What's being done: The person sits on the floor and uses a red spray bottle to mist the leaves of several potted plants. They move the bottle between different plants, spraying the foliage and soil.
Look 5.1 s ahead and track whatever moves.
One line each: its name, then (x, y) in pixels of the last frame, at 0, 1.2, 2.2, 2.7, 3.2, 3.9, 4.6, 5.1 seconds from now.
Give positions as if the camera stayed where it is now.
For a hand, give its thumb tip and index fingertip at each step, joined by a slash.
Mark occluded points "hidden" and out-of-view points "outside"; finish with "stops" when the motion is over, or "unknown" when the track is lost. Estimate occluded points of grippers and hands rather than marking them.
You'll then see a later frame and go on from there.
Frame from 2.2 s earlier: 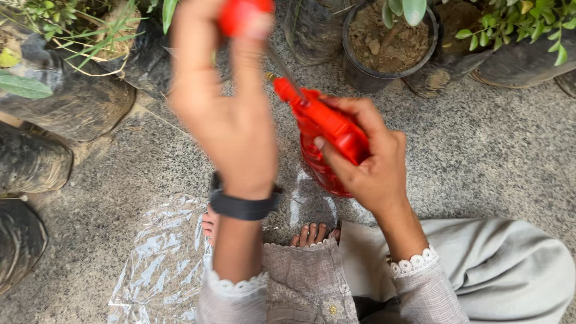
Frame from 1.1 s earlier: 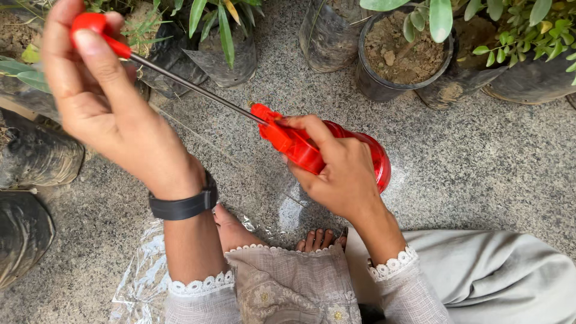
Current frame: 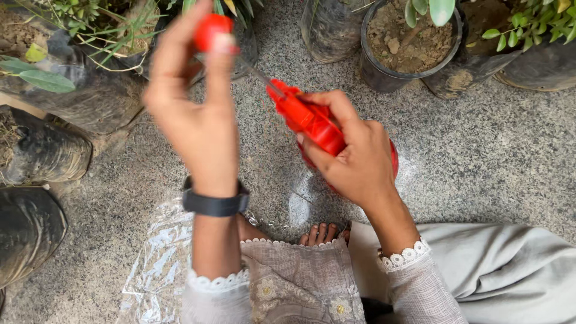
red pump spray bottle: (335, 140) (343, 130) (327, 139) (367, 131) (325, 141) (384, 110) (393, 102) (396, 95)
left hand: (223, 44)/(202, 13) (319, 62)/(306, 40) (260, 50)/(244, 34) (360, 80)/(353, 57) (149, 48)/(130, 33) (374, 95)/(358, 57) (404, 96)/(380, 62) (398, 105)/(379, 65)
right hand: (299, 136)/(308, 98) (332, 121)/(350, 88) (315, 132)/(322, 99) (360, 124)/(387, 97) (288, 151)/(288, 114) (382, 87)/(426, 39) (416, 69)/(456, 27) (418, 65)/(463, 20)

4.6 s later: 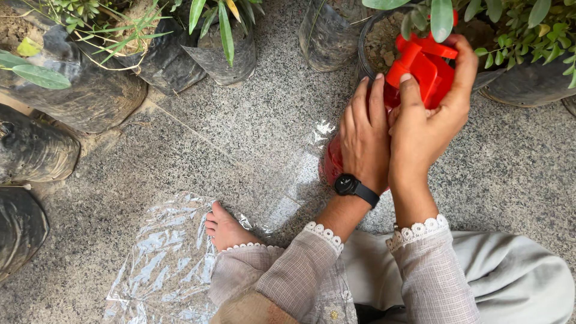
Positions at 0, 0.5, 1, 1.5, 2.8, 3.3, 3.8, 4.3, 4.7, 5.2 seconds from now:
left hand: (397, 107)/(375, 74) (391, 115)/(374, 76) (388, 112)/(366, 77) (390, 114)/(374, 76) (392, 116)/(372, 75) stops
right hand: (410, 82)/(447, 46) (411, 79)/(454, 40) (400, 74)/(444, 36) (409, 84)/(452, 41) (408, 84)/(451, 41) stops

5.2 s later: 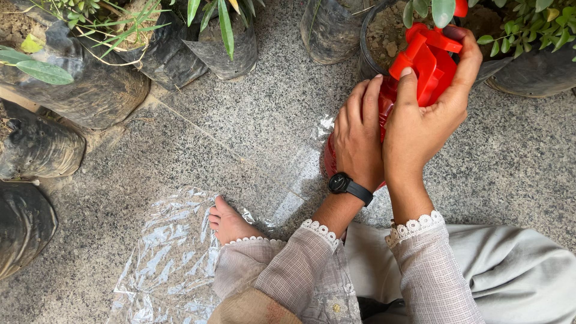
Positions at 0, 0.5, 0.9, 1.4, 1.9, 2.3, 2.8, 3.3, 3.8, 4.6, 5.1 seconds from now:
red pump spray bottle: (386, 104) (385, 104) (383, 107) (377, 106) (376, 106) (374, 105) (376, 105) stops
left hand: (398, 116)/(375, 73) (397, 116)/(374, 74) (392, 114)/(368, 77) (389, 113)/(364, 76) (386, 113)/(361, 77) (387, 112)/(360, 76) (388, 111)/(362, 76) stops
right hand: (411, 81)/(457, 38) (408, 76)/(448, 41) (404, 72)/(438, 45) (394, 73)/(429, 44) (389, 72)/(426, 41) (389, 74)/(431, 35) (389, 74)/(425, 44) (392, 77)/(427, 45) (393, 73)/(430, 47) (396, 78)/(434, 46) (398, 80)/(434, 45)

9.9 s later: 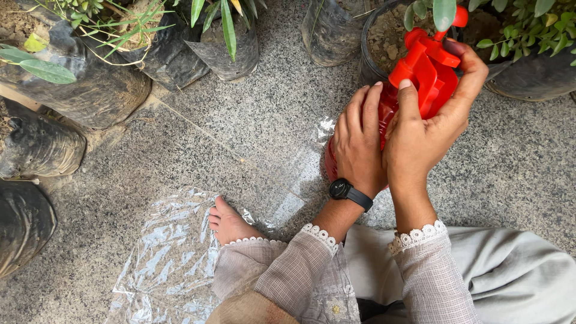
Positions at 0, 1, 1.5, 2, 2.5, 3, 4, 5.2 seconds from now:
right hand: (408, 85)/(449, 56) (409, 86)/(451, 58) (413, 88)/(456, 59) (412, 88)/(455, 60) (412, 90)/(455, 62) (412, 91)/(455, 63) (415, 92)/(459, 63) (413, 85)/(458, 56)

